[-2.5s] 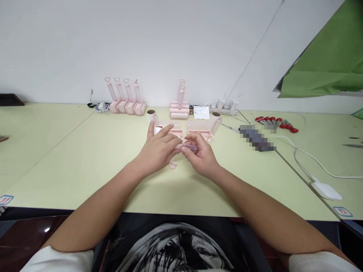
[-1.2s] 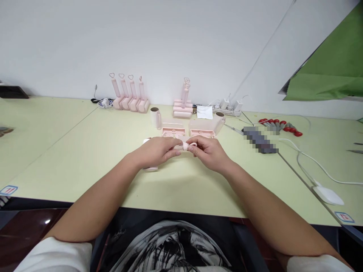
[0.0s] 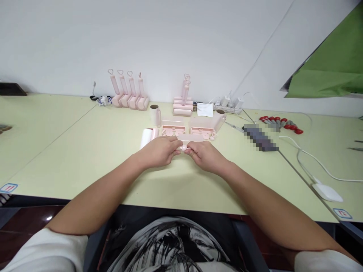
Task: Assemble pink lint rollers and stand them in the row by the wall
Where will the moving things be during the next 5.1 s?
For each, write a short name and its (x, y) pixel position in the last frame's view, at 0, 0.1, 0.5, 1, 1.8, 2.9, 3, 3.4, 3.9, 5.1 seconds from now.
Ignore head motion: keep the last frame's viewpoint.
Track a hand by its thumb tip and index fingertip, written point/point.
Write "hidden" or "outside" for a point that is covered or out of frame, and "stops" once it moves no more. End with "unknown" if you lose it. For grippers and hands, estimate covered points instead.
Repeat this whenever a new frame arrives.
pink lint roller with handle: (153, 139) (153, 138) (152, 130) (165, 109) (197, 144) (184, 131) (184, 132) (186, 132) (186, 134) (189, 135)
pink heart-loop handle cap: (185, 148) (185, 148) (184, 147) (192, 138) hidden hidden hidden hidden hidden hidden
translucent pink roller cover: (192, 138) (192, 138) (192, 138) hidden hidden hidden (200, 140) (209, 120) (200, 130) (194, 134)
left hand: (177, 151)/(179, 150) (177, 152)/(179, 151) (175, 145)/(178, 147) (181, 143)/(187, 142) (177, 152)/(178, 150) (168, 141)/(161, 144) (168, 142)/(161, 144) (169, 142)/(164, 145) (169, 143)/(166, 146) (169, 140)/(173, 131)
right hand: (185, 150)/(190, 156) (185, 151)/(191, 158) (181, 145)/(186, 155) (191, 136)/(191, 146) (213, 126)/(205, 123) (191, 146)/(185, 136) (193, 144)/(189, 132) (212, 125)/(207, 120) (201, 137)/(197, 125) (194, 139)/(190, 131)

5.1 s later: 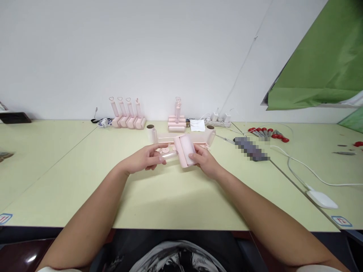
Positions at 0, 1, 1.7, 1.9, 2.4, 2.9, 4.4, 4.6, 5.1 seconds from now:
pink lint roller with handle: (183, 151) (171, 162) (161, 128) (158, 98) (155, 111) (158, 118) stops
pink heart-loop handle cap: hidden (164, 132) (141, 86) (140, 52) (154, 90) (157, 99) stops
translucent pink roller cover: (188, 150) (173, 169) (163, 135) (161, 105) (155, 117) (158, 122) stops
left hand: (165, 157)/(168, 148) (174, 159)/(166, 162) (162, 121)/(155, 126) (158, 93)/(152, 96) (158, 111)/(153, 109) (160, 117)/(155, 114) (168, 146)/(166, 152) (176, 164)/(176, 169) (147, 129)/(150, 128)
right hand: (188, 154)/(184, 147) (184, 153)/(181, 161) (184, 153)/(181, 156) (182, 157)/(179, 158) (179, 161)/(177, 159) (180, 163)/(177, 161) (176, 165)/(174, 163) (179, 163)/(177, 160) (180, 166)/(177, 164)

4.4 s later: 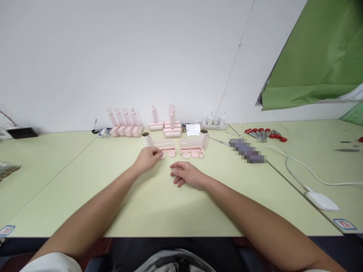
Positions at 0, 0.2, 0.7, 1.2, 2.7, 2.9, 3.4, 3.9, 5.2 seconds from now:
white adhesive roll: (146, 140) (146, 140) (147, 141) (143, 140) (172, 170) (172, 171) (171, 169) (166, 165) (166, 169)
round pink end cap: (172, 154) (172, 154) (172, 154) (172, 154) hidden hidden hidden (180, 156) (172, 163)
left hand: (162, 153)/(162, 159) (171, 171)/(172, 175) (143, 137)/(146, 136) (143, 138)/(142, 138) (166, 170)/(167, 161) (171, 174)/(171, 164) (174, 176)/(173, 167) (171, 173)/(170, 161) (172, 177)/(173, 165)
right hand: (172, 172)/(170, 169) (175, 169)/(173, 166) (176, 172)/(174, 170) (175, 173)/(173, 171) (178, 171)/(172, 164) (185, 175)/(177, 167) (177, 169)/(180, 169) (181, 152)/(183, 156) (173, 168)/(176, 167)

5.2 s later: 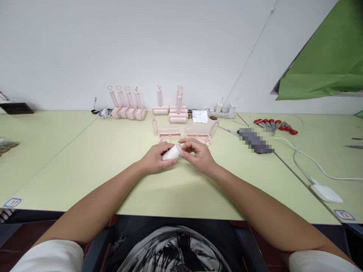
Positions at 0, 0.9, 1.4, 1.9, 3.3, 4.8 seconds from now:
white adhesive roll: (172, 153) (170, 148) (175, 159) (177, 156) (165, 142) (173, 151)
round pink end cap: (179, 147) (177, 143) (177, 146) hidden (163, 143) hidden
left hand: (178, 162)/(179, 151) (176, 154)/(175, 144) (177, 148)/(174, 141) (178, 162)/(184, 144) (170, 149)/(170, 139) (175, 161)/(176, 153)
right hand: (180, 153)/(183, 153) (179, 155)/(175, 139) (176, 148)/(173, 148) (180, 144)/(178, 152) (176, 152)/(177, 155) (182, 151)/(181, 140)

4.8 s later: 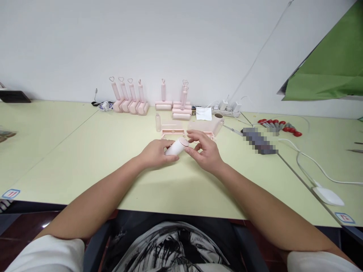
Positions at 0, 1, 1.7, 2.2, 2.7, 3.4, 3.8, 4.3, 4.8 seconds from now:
white adhesive roll: (176, 148) (181, 155) (182, 151) (182, 148) (184, 145) (181, 145) (184, 145) (187, 144) (187, 144)
round pink end cap: (184, 142) (180, 142) (187, 149) (183, 142) (194, 141) (184, 137) (185, 139) (189, 138) (190, 137)
left hand: (178, 158)/(179, 150) (184, 152)/(177, 161) (185, 157)/(186, 145) (184, 156)/(184, 148) (177, 152)/(178, 144) (177, 150)/(182, 139) (177, 150)/(180, 138) (164, 138)/(161, 136) (158, 135)/(157, 138)
right hand: (186, 148)/(186, 137) (177, 170)/(176, 141) (184, 142)/(179, 151) (184, 142)/(181, 148) (190, 142)/(186, 140) (180, 156)/(181, 134) (183, 153)/(184, 132) (184, 151)/(189, 128) (187, 146)/(194, 126)

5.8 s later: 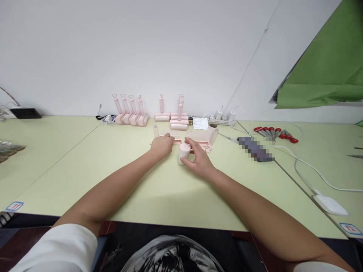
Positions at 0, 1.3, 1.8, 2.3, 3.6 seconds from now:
white adhesive roll: (184, 154) (187, 150) (182, 154) (180, 157) (179, 163)
round pink end cap: (185, 147) (193, 142) (186, 143) (183, 144) (180, 149)
pink roller head frame: (173, 141) (165, 154) (170, 156) (168, 158) (170, 165)
left hand: (170, 143)/(171, 143) (168, 144)/(170, 149) (173, 145)/(174, 149) (173, 145)/(172, 146) (174, 151)/(178, 151)
right hand: (183, 158)/(183, 139) (183, 153)/(191, 139) (178, 158)/(186, 143) (177, 165)/(183, 141) (179, 171)/(177, 146)

